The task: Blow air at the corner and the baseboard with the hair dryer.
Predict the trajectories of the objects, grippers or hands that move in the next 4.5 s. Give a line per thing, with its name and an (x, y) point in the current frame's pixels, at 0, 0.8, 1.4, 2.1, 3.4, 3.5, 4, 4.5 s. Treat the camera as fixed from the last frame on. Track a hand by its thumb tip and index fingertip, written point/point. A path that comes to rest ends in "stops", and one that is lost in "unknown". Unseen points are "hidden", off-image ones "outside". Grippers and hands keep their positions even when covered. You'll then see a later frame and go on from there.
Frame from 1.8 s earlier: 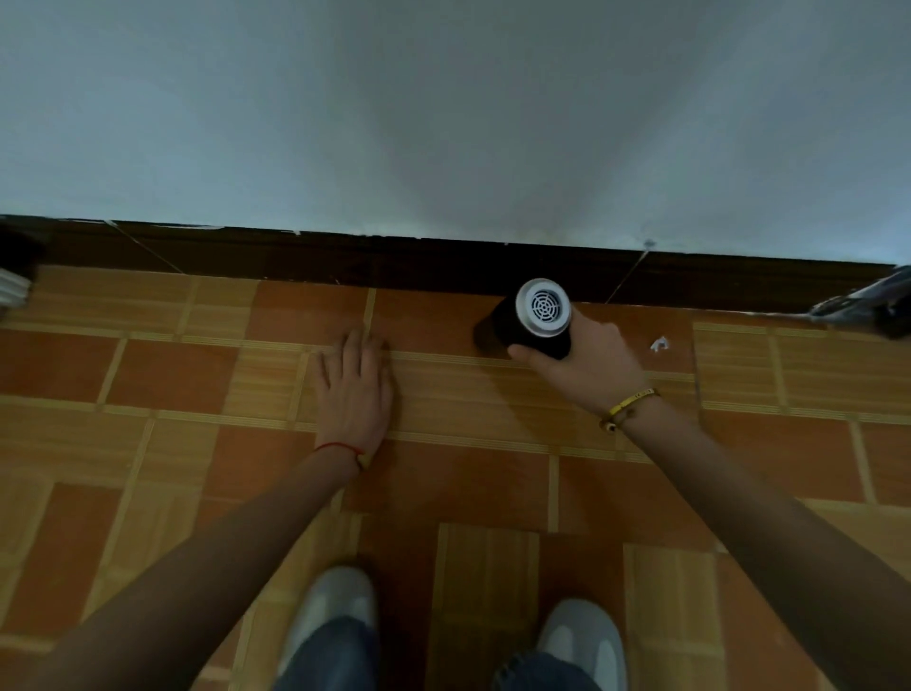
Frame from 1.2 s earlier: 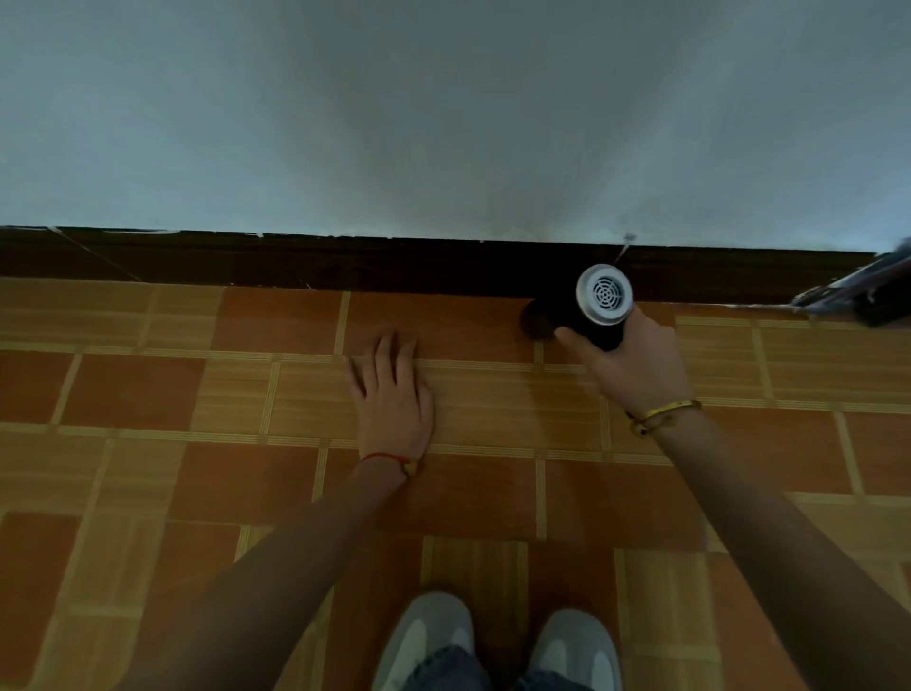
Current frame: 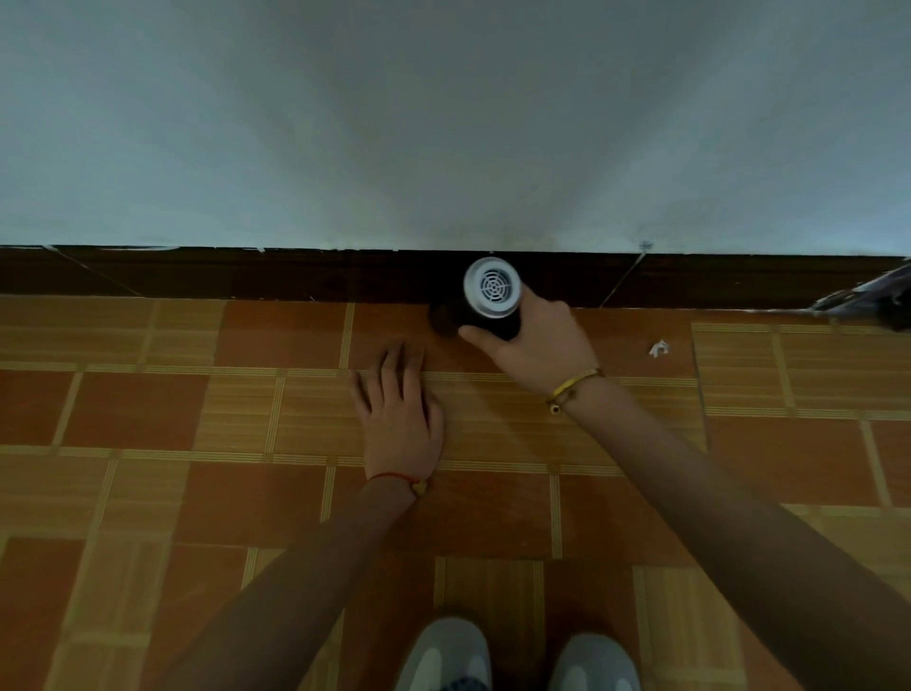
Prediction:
black handheld hair dryer: (483, 301) (578, 304) (611, 314) (568, 351) (388, 295) (357, 292) (417, 290) (542, 304)
left hand: (428, 392)/(415, 353) (428, 392)/(416, 355) (427, 394)/(414, 357) (429, 394)/(415, 358) (345, 418)/(316, 388) (344, 416)/(316, 387) (346, 418)/(318, 389) (433, 382)/(435, 355)
right hand: (460, 324)/(490, 280) (552, 327)/(580, 308) (579, 332)/(615, 318) (544, 376)/(571, 348) (366, 318)/(394, 273) (334, 315)/(363, 269) (394, 316)/(422, 276) (518, 329)/(556, 291)

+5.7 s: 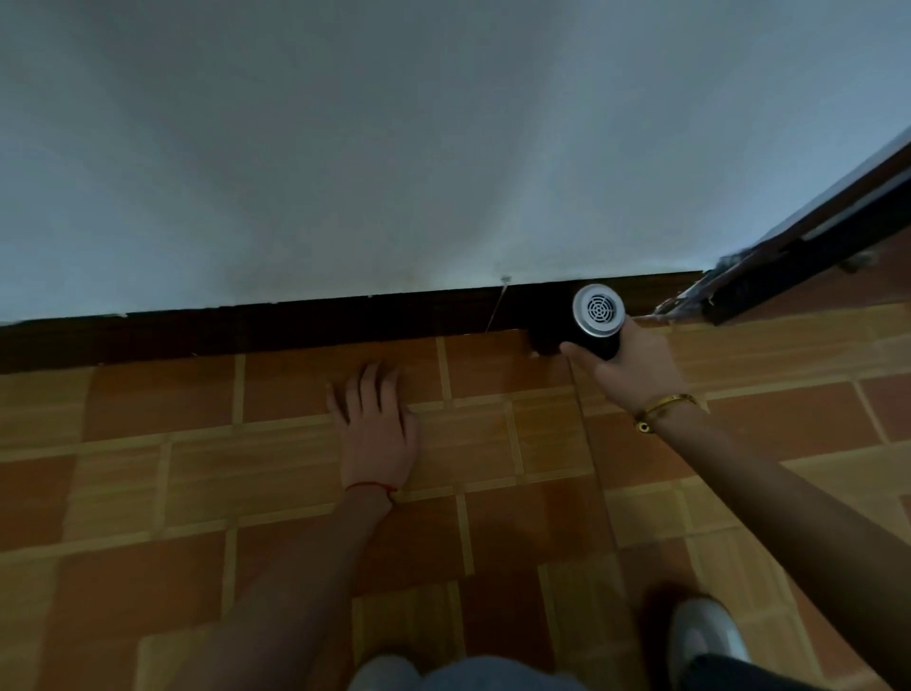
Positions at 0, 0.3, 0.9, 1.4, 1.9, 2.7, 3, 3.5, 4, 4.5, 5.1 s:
black handheld hair dryer: (585, 322) (597, 325) (566, 328) (605, 323) (617, 322) (665, 323) (668, 328) (669, 329) (680, 330) (681, 330) (653, 329)
left hand: (401, 409)/(390, 376) (404, 405)/(389, 376) (464, 438)/(448, 396) (493, 425)/(473, 390) stops
right hand: (562, 347)/(585, 321) (578, 350)/(597, 312) (555, 350)/(564, 311) (589, 345)/(601, 308) (598, 342)/(609, 314) (646, 341)/(666, 334) (651, 347)/(670, 343) (653, 345)/(675, 329) (661, 345)/(684, 338) (662, 343)/(686, 329) (635, 346)/(653, 326)

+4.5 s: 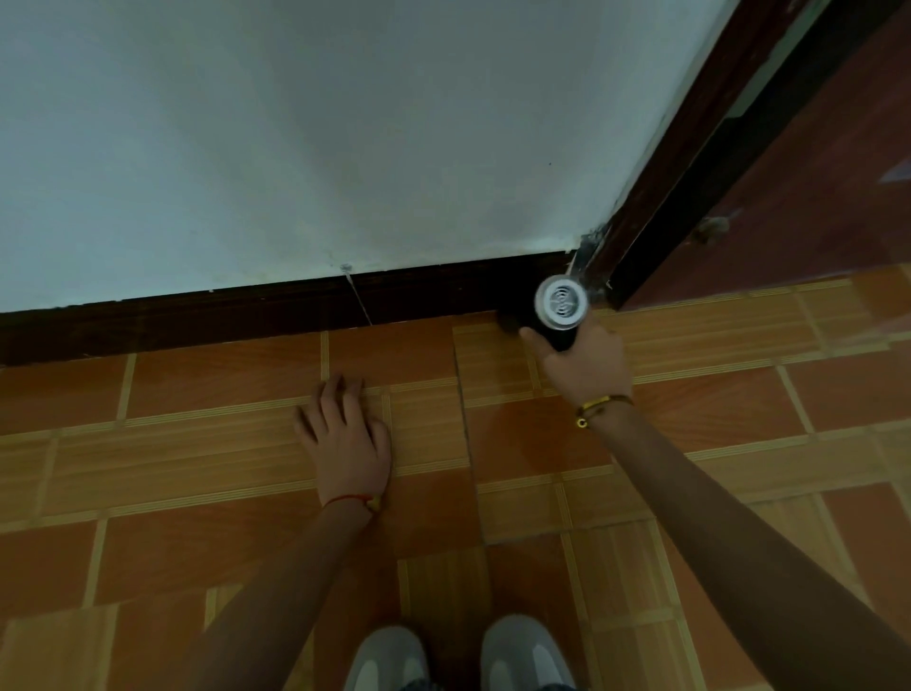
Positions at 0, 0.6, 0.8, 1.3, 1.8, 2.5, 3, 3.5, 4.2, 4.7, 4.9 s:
black handheld hair dryer: (549, 312) (520, 313) (511, 310) (509, 307) (491, 309) (470, 311) (363, 315) (312, 319) (257, 321) (254, 330) (297, 318)
left hand: (370, 418)/(356, 387) (370, 419)/(356, 386) (369, 418)/(355, 385) (370, 417)/(355, 385) (369, 418)/(355, 385) (363, 416)/(350, 384) (281, 465)/(260, 422) (236, 464)/(219, 433) stops
right hand: (524, 327)/(562, 312) (494, 331)/(527, 310) (485, 328)/(516, 305) (483, 327)/(510, 306) (469, 331)/(495, 304) (445, 336)/(470, 304) (340, 343)/(365, 311) (286, 346)/(315, 313) (230, 348)/(269, 312) (228, 357)/(268, 310) (269, 346)/(306, 310)

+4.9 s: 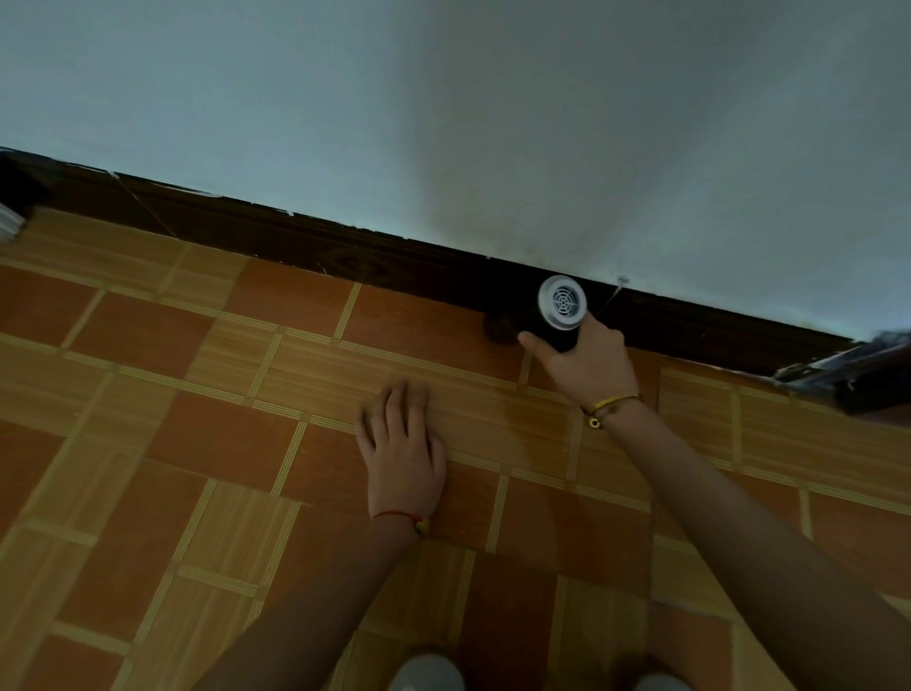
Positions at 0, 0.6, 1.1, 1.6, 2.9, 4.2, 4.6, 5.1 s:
black handheld hair dryer: (547, 313) (435, 285) (318, 252) (384, 271) (694, 364) (782, 399) (815, 403) (847, 410)
left hand: (429, 429)/(418, 393) (332, 405)/(314, 377) (331, 404)/(312, 376) (332, 405)/(312, 378) (503, 414)/(487, 382) (555, 443)/(553, 408) (574, 441)/(568, 406) (580, 444)/(574, 408)
right hand: (520, 332)/(548, 308) (411, 306)/(443, 271) (297, 278)/(330, 241) (362, 296)/(394, 260) (666, 383)/(695, 360) (755, 413)/(777, 410) (782, 412)/(811, 412) (811, 416)/(851, 423)

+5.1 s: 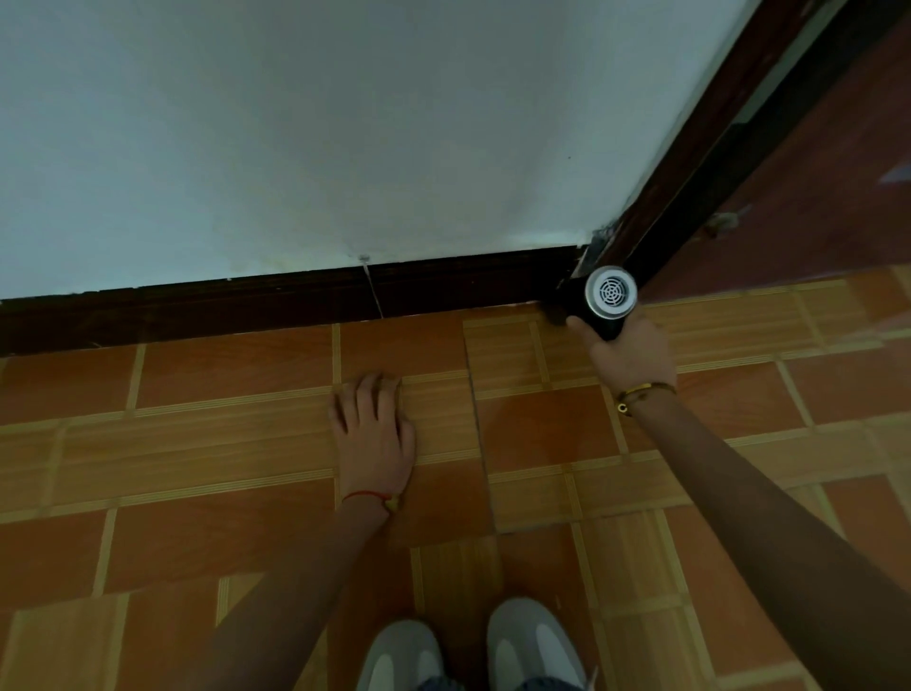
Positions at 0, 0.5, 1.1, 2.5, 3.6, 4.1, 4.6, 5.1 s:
black handheld hair dryer: (598, 302) (596, 298) (559, 309) (483, 311) (504, 304) (530, 321) (504, 338) (495, 350)
left hand: (400, 416)/(392, 384) (400, 416)/(392, 384) (400, 416)/(392, 384) (400, 414)/(393, 382) (368, 421)/(360, 390) (369, 421)/(360, 390) (366, 433)/(365, 405) (384, 433)/(388, 412)
right hand: (570, 317)/(610, 311) (568, 313)/(612, 295) (534, 327)/(569, 313) (460, 330)/(491, 299) (481, 325)/(506, 309) (506, 331)/(529, 364) (489, 342)/(494, 375) (490, 350)/(482, 377)

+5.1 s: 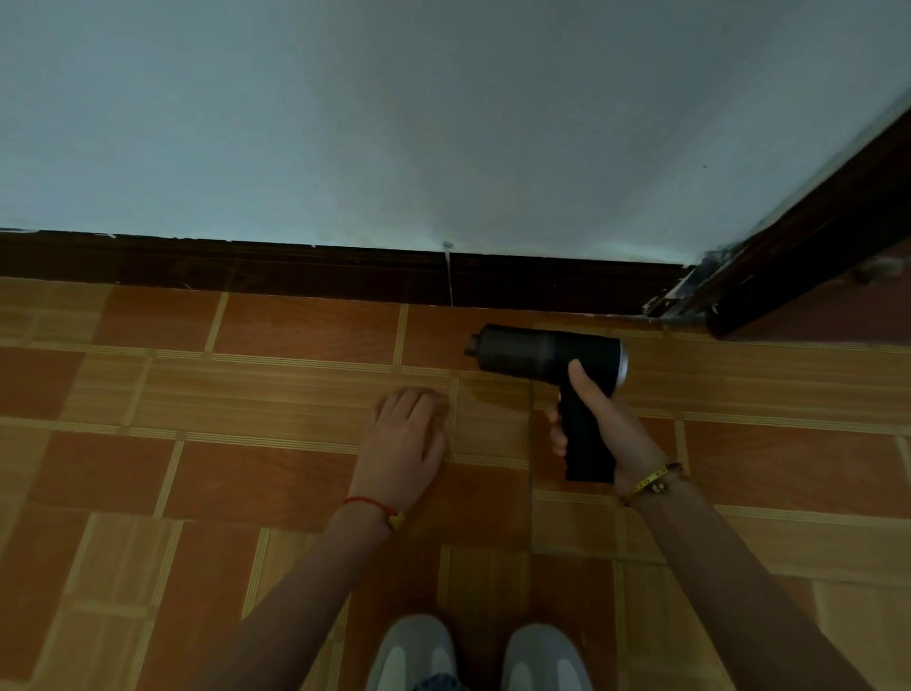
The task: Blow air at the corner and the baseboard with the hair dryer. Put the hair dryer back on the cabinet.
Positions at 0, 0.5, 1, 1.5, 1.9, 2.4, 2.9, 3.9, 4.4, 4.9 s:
black handheld hair dryer: (569, 368) (614, 271) hidden hidden hidden hidden hidden hidden hidden hidden
left hand: (435, 427)/(442, 406) (391, 383)/(404, 366) unknown
right hand: (564, 367)/(548, 392) (614, 270)/(574, 336) unknown

